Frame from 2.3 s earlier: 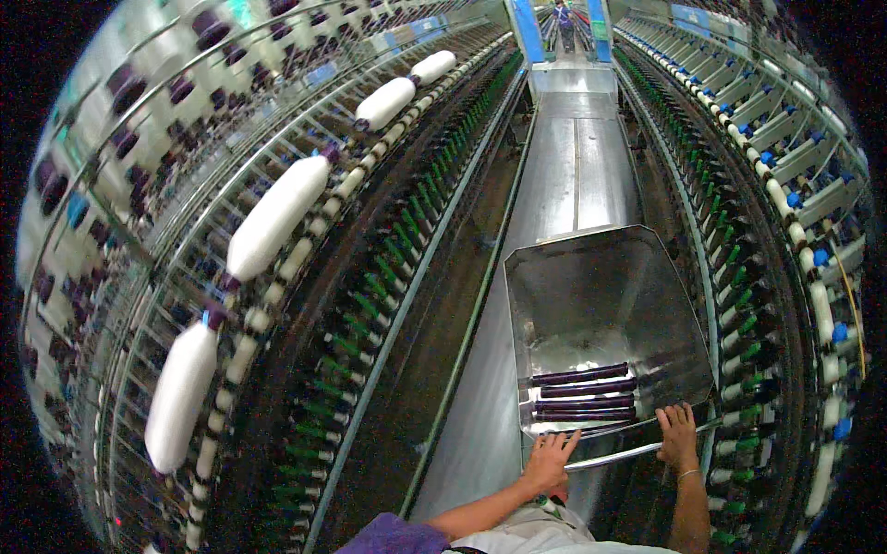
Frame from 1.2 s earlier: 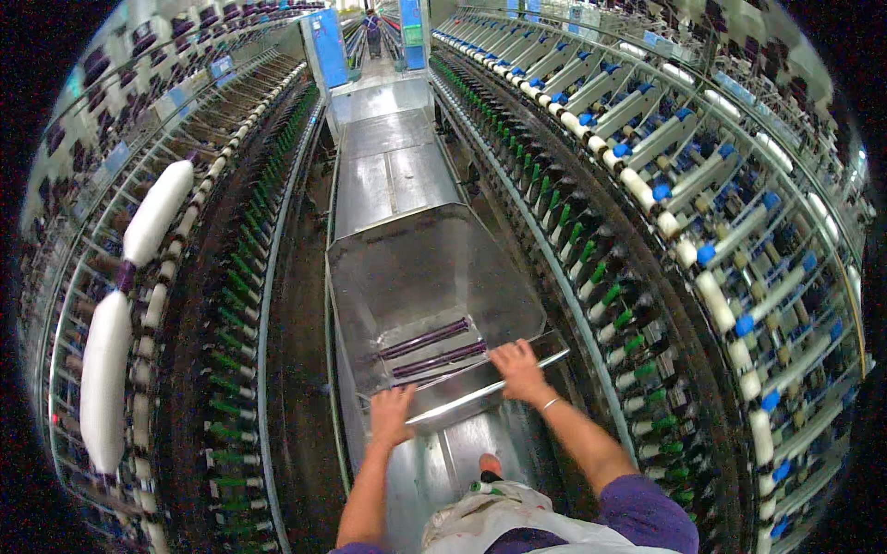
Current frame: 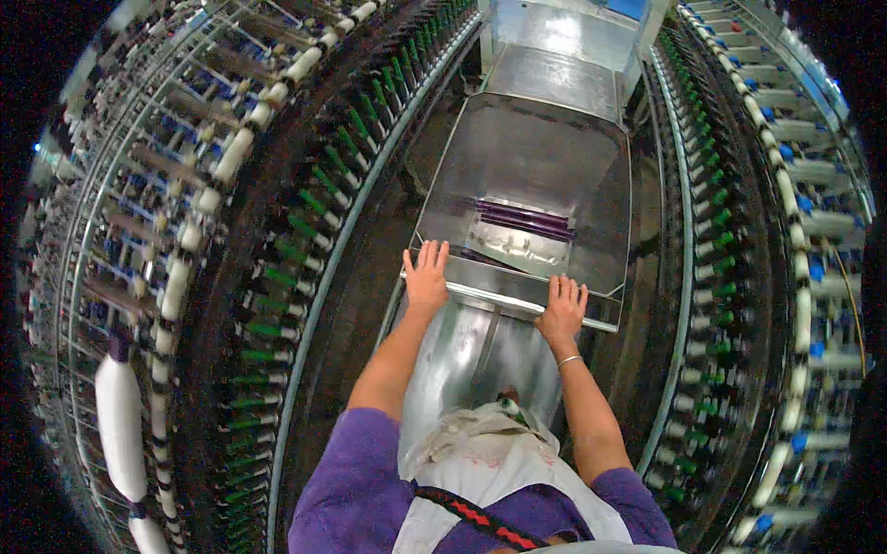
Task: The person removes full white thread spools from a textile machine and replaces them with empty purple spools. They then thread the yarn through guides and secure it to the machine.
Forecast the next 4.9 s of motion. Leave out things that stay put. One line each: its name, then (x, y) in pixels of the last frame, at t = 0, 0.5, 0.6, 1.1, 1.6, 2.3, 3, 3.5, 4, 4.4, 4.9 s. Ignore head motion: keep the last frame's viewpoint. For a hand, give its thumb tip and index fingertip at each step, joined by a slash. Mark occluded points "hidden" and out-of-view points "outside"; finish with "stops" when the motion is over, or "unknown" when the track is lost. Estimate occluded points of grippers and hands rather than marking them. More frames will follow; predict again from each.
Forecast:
metal cart bin: (529, 205) (541, 105) (542, 92) (551, 54) (547, 40) (547, 29) (556, 24) stops
left hand: (437, 282)/(443, 245) (482, 154)/(485, 129) (493, 145)/(491, 116) (515, 86)/(509, 65) outside outside outside (516, 15)/(515, 17) (574, 73)/(572, 77) (573, 71)/(571, 75) (544, 55)/(544, 56)
right hand: (546, 315)/(554, 280) (571, 180)/(573, 150) (572, 163)/(574, 136) (578, 96)/(577, 77) (566, 72)/(564, 54) (555, 49)/(552, 34) (563, 39)/(560, 26) (548, 33)/(546, 16) (524, 30)/(519, 18) stops

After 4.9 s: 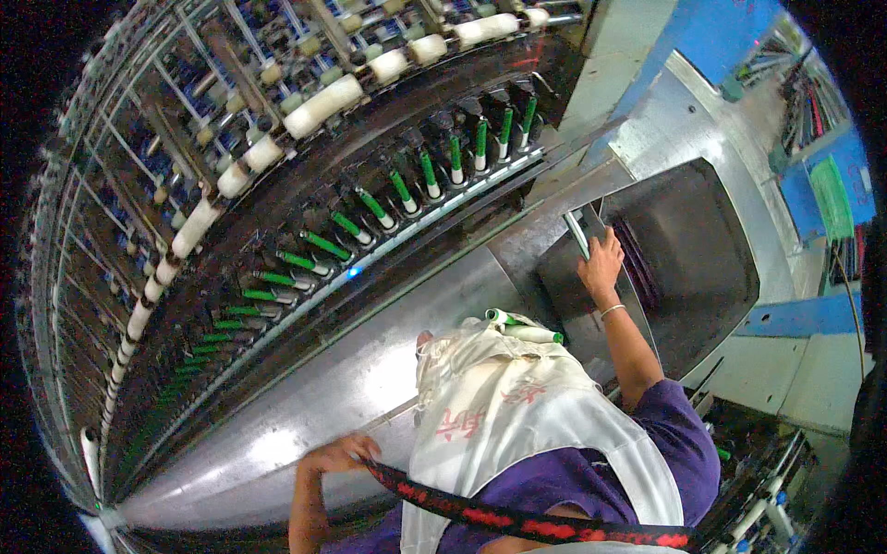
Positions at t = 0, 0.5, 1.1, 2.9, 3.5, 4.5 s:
metal cart bin: (658, 274) (658, 269) (658, 266) (626, 251) stops
left hand: (369, 472)/(374, 467) (562, 434)/(598, 402) (541, 398)/(563, 357) (400, 329)/(400, 305) (398, 321)/(395, 300) (395, 329)/(391, 308)
right hand: (583, 257)/(592, 240) (587, 254)/(597, 236) (591, 247)/(602, 228) (710, 91)/(702, 58) (303, 150)/(299, 144) (280, 154)/(276, 147)

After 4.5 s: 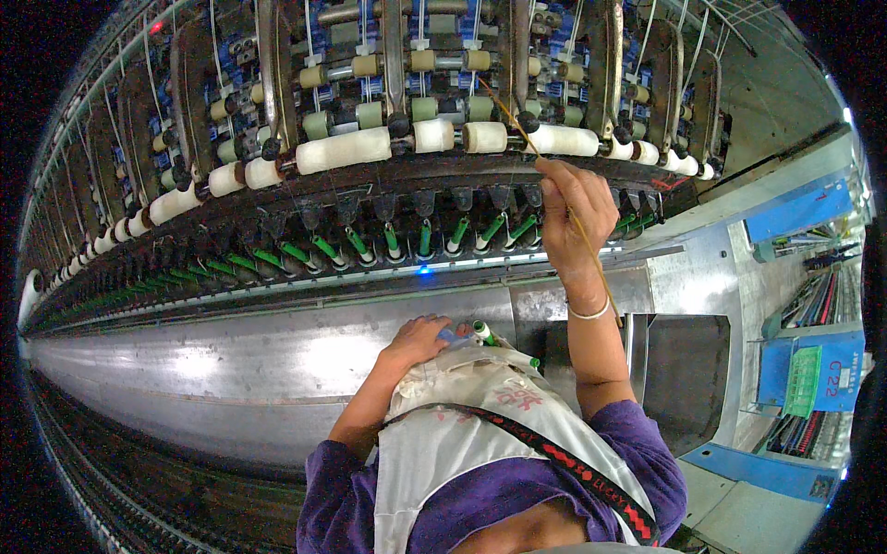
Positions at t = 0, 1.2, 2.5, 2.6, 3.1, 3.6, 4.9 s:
thin wooden stick: (552, 180) (538, 195) (555, 199) (556, 194) (564, 191) (570, 172) (596, 109)
left hand: (445, 346)/(447, 323) (439, 341)/(444, 320) (441, 345)/(444, 325) (440, 346)/(443, 326) (443, 344)/(444, 324) (449, 255)/(416, 229) (474, 378)/(488, 371)
right hand: (541, 174)/(540, 162) (528, 178)/(530, 163) (526, 167)/(532, 155) (528, 165)/(531, 153) (537, 162)/(536, 152) (531, 142)/(529, 131) (563, 111)/(558, 101)

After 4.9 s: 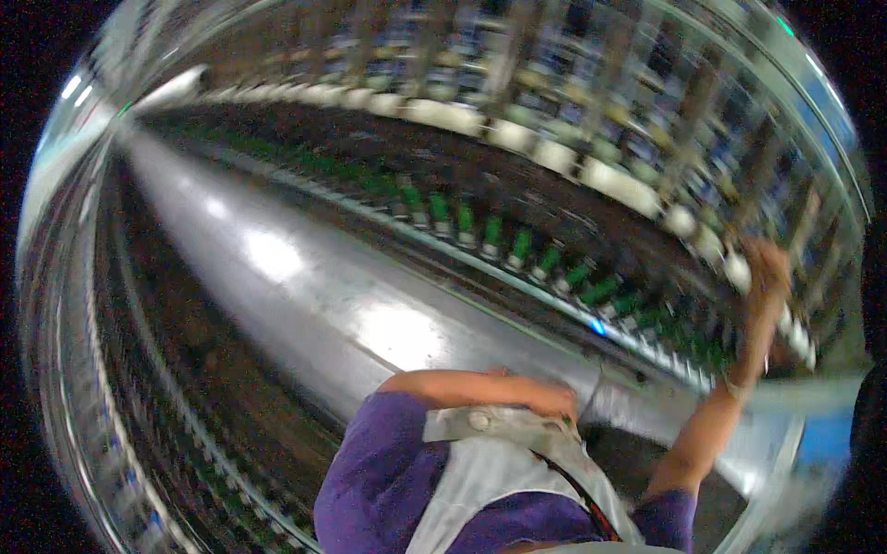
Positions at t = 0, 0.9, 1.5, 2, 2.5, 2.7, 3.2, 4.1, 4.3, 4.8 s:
thin wooden stick: (776, 263) (813, 403) (808, 497) hidden hidden hidden hidden hidden hidden hidden
full white yarn bobbin with green tips: hidden (576, 470) (578, 395) (592, 398) (598, 401) (593, 378) (663, 519) (637, 542) (638, 544) (650, 519)
left hand: (557, 425)/(571, 425) (573, 460)/(583, 457) (533, 372)/(544, 364) (546, 375)/(560, 360) (555, 381)/(566, 365) (545, 376)/(551, 363) (670, 485)/(675, 484) (616, 431)/(611, 431) (544, 454)/(554, 430) (561, 447)/(578, 422)

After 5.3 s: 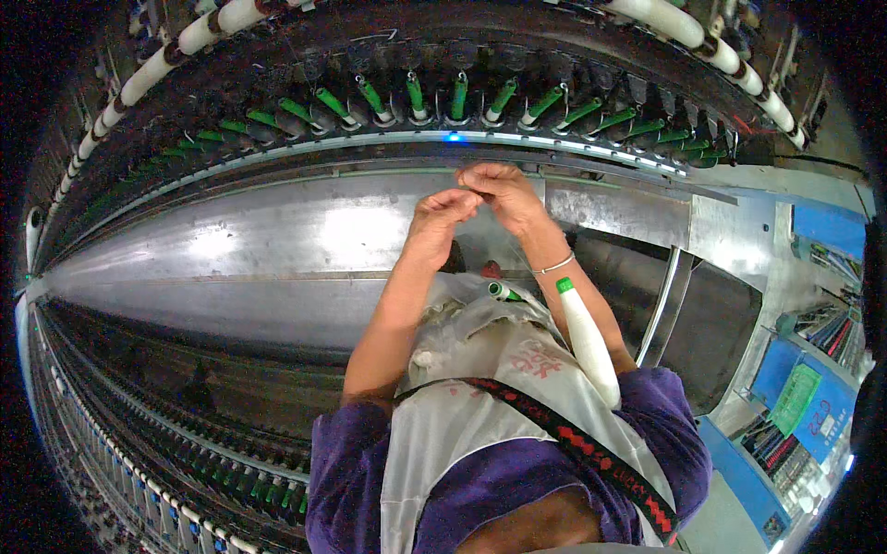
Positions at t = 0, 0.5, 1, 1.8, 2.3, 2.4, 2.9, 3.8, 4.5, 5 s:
full white yarn bobbin with green tips: (588, 343) (600, 334) (635, 329) (639, 324) (646, 320) (644, 323) (614, 317) (593, 321) (605, 332) (584, 307)
left hand: (469, 199)/(474, 199) (448, 160)/(448, 157) (459, 146)/(459, 139) (439, 92)/(442, 99) (440, 121)/(435, 119) (447, 122)/(442, 120) (474, 131)/(456, 118) (504, 208)/(521, 201) (460, 46)/(460, 42) (478, 149)/(476, 147)
right hand: (467, 180)/(462, 179) (512, 162)/(503, 169) (553, 158)/(549, 164) (542, 142)/(537, 146) (535, 155)/(527, 155) (533, 156)/(525, 156) (456, 141)/(455, 138) (460, 136)/(454, 125) (471, 48)/(461, 47) outside/(476, 7)

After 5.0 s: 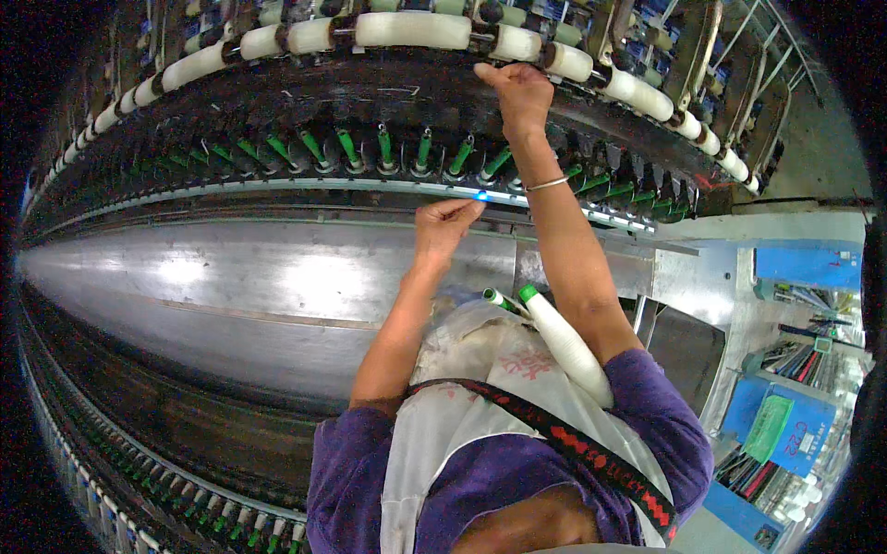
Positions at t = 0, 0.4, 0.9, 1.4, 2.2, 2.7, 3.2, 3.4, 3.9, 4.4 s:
full white yarn bobbin with green tips: (565, 346) (586, 355) (586, 361) (601, 362) (609, 374) (610, 359) (616, 359) (615, 362) (616, 363) (598, 372)
green bobbin tube with a little yarn: (462, 157) (462, 157) (462, 157) (462, 157) (497, 141) (432, 200) (449, 211) (424, 196) (324, 236) (327, 290)
left hand: (479, 205)/(476, 203) (419, 181)/(427, 176) (408, 215)/(417, 231) (392, 317)/(387, 308) (508, 141)/(501, 130) (380, 177)/(393, 175) (410, 192)/(431, 200) (384, 189)/(384, 189) (321, 203)/(322, 192) (344, 287)/(348, 272)
right hand: (480, 66)/(493, 77) (459, 226)/(466, 179) (493, 208)/(481, 220) (558, 206)/(556, 187) (564, 219)/(558, 207) (530, 202)/(504, 204) (517, 219)/(516, 213) (553, 203)/(552, 201) (546, 222)/(545, 224) (546, 210)/(545, 213)

